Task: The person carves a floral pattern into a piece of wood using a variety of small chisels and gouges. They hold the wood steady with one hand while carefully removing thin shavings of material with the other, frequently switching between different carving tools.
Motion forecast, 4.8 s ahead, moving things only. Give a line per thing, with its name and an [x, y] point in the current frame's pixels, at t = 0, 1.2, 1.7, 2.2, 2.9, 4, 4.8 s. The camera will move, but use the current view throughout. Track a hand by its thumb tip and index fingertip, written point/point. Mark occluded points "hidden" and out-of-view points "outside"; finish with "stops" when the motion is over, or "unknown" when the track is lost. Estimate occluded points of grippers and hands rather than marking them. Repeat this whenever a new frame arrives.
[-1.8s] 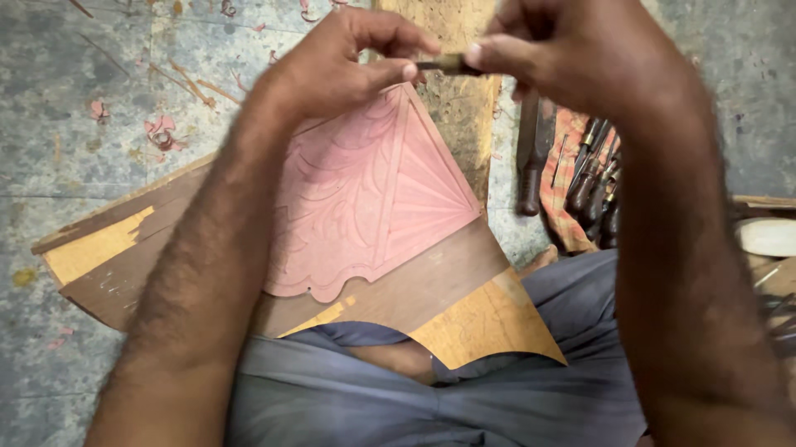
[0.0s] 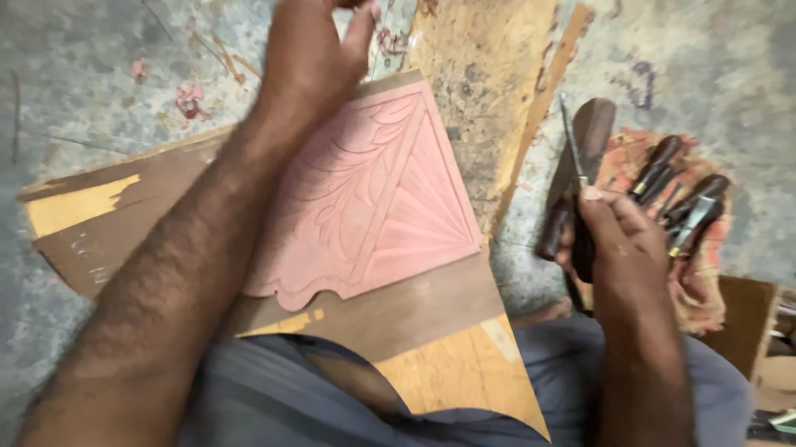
pink carved panel mounted on plywood board: [330, 226] [308, 265] [325, 265] [306, 250] stops
dark-handled carving chisel: [582, 186] [486, 245] [480, 240] [458, 159] [423, 212] [484, 160] [462, 176]
left hand: [380, 11]/outside [320, 380]/[315, 363] [329, 227]/[325, 215] [222, 220]/[219, 216] [234, 217]/[228, 211] [239, 213]/[233, 207] [239, 208]/[229, 203]
right hand: [589, 195]/[572, 206] [471, 257]/[473, 242] [504, 257]/[504, 225] [411, 183]/[417, 170] [415, 218]/[415, 203] [424, 183]/[427, 177] [412, 203]/[412, 192]

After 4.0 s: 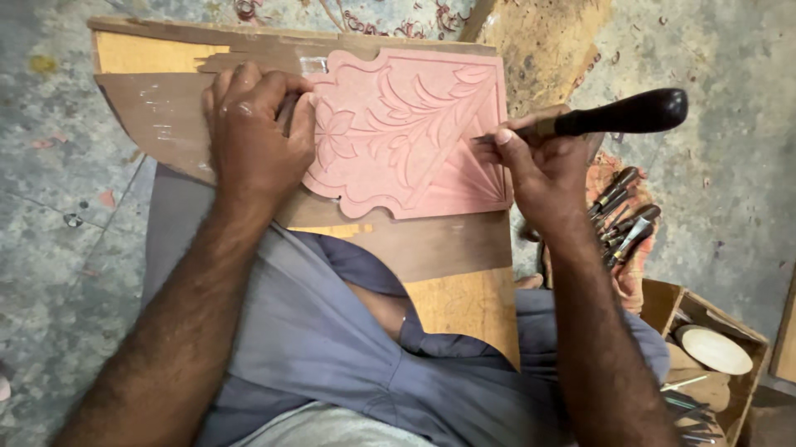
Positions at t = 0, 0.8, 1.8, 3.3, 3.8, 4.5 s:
dark-handled carving chisel: [566, 124] [536, 135] [505, 164] [564, 77] [485, 120] [528, 219]
left hand: [305, 105]/[301, 96] [305, 100]/[298, 90] [304, 98]/[298, 86] [310, 102]/[303, 88] [314, 102]/[306, 90] [332, 119]/[328, 94]
right hand: [500, 132]/[505, 126] [477, 148]/[480, 138] [465, 167]/[470, 156] [519, 93]/[524, 85] [481, 134]/[495, 102] [479, 230]/[478, 217]

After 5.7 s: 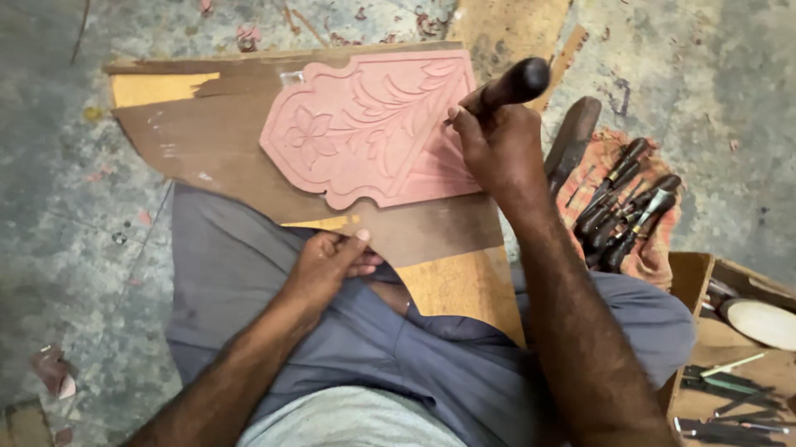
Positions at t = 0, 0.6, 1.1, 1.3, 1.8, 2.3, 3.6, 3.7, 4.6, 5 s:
pink carved panel mounted on plywood board: [348, 155] [339, 152] [376, 174] [399, 171] [458, 161] [501, 153] [523, 111] [523, 111] [512, 109] [515, 109]
dark-handled carving chisel: [489, 97] [542, 150] [534, 271] [529, 293] [573, 304] [633, 282] [525, 171] [565, 162] [609, 161] [615, 173]
left hand: [363, 234]/[374, 243] [361, 227]/[373, 233] [363, 238]/[370, 254] [384, 271]/[351, 235] [395, 231]/[375, 174] [394, 157]/[416, 109] [455, 84]/[455, 98] [449, 71]/[441, 75] [417, 97]/[415, 80] [405, 90]/[403, 75]
right hand: [455, 113]/[460, 120] [500, 155]/[495, 165] [496, 264]/[487, 264] [492, 278]/[482, 275] [542, 285]/[534, 283] [605, 259]/[599, 258] [521, 181]/[527, 154] [562, 171]/[568, 152] [598, 174]/[618, 149] [607, 188]/[621, 153]

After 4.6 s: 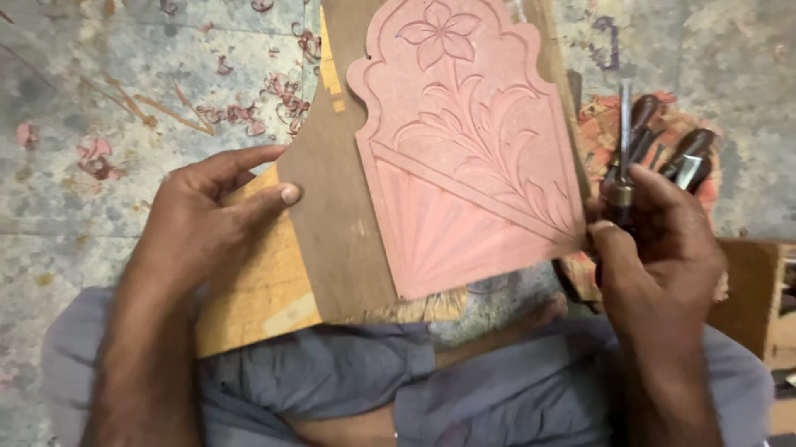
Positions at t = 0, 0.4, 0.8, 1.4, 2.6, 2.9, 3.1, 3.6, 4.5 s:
pink carved panel mounted on plywood board: [442, 155] [440, 160] [429, 193] [411, 188] [400, 154] stops
dark-handled carving chisel: [621, 196] [633, 218] [586, 311] [579, 343] [546, 327] [531, 295] [491, 302] [470, 313] [460, 322]
left hand: [290, 194]/[285, 155] [260, 205]/[257, 167] [238, 187]/[231, 153] [249, 129]/[244, 113] outside outside [353, 267]/[333, 263] [437, 275]/[328, 121] [432, 281]/[326, 126]
right hand: [606, 221]/[634, 169] [624, 244]/[640, 184] [581, 334]/[592, 284] [567, 372]/[598, 320] [545, 365]/[563, 303] [532, 337]/[544, 288] [493, 335]/[503, 297] [477, 338]/[484, 309] [470, 346]/[471, 318]

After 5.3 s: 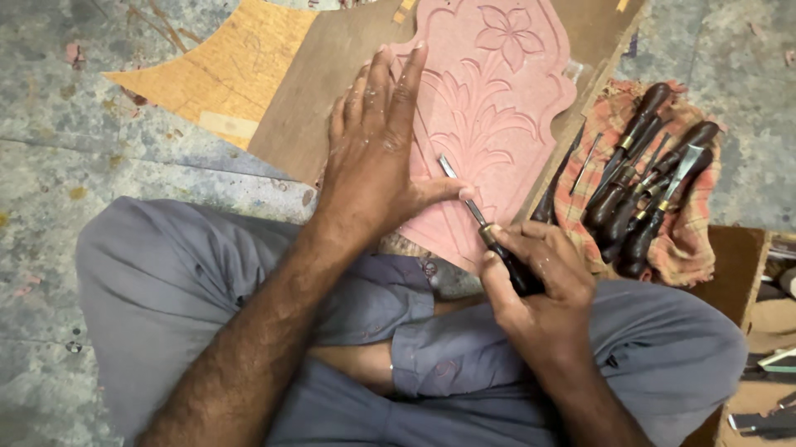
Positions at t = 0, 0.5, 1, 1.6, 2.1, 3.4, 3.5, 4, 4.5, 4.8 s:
dark-handled carving chisel: [490, 235] [517, 233] [501, 253] [492, 245] [490, 223] [486, 244] [484, 240] [489, 248] [485, 228] [505, 221]
left hand: [462, 199]/[415, 50] [407, 108]/[381, 16] [475, 207]/[414, 52] [470, 208]/[411, 56] [466, 180]/[407, 49] [465, 205]/[401, 56] [462, 201]/[398, 53] [467, 210]/[406, 59] [461, 190]/[402, 53] [442, 160]/[389, 48]
right hand: [491, 256]/[500, 232] [521, 253]/[529, 228] [505, 271]/[509, 248] [497, 264]/[502, 242] [495, 241]/[500, 218] [492, 265]/[498, 245] [489, 262]/[498, 240] [491, 268]/[498, 246] [487, 248]/[494, 225] [508, 239]/[514, 218]

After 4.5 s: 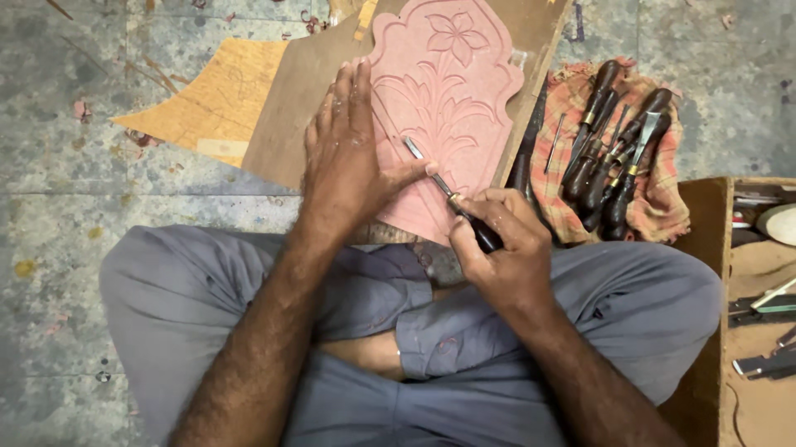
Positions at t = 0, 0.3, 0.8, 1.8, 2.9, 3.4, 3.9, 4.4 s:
dark-handled carving chisel: [456, 204] [474, 194] [468, 225] [463, 205] [468, 216] [458, 214] [453, 200] [451, 194]
left hand: [433, 174]/[357, 59] [413, 151]/[346, 56] [444, 189]/[365, 62] [440, 166]/[359, 51] [396, 136]/[347, 56] [443, 181]/[360, 60] [434, 169]/[358, 54] [431, 160]/[358, 59]
right hand: [462, 222]/[464, 199] [479, 211]/[482, 190] [474, 242]/[474, 220] [472, 222]/[469, 202] [476, 233]/[478, 211] [463, 231]/[464, 211] [458, 217]/[459, 197] [457, 211]/[460, 189]

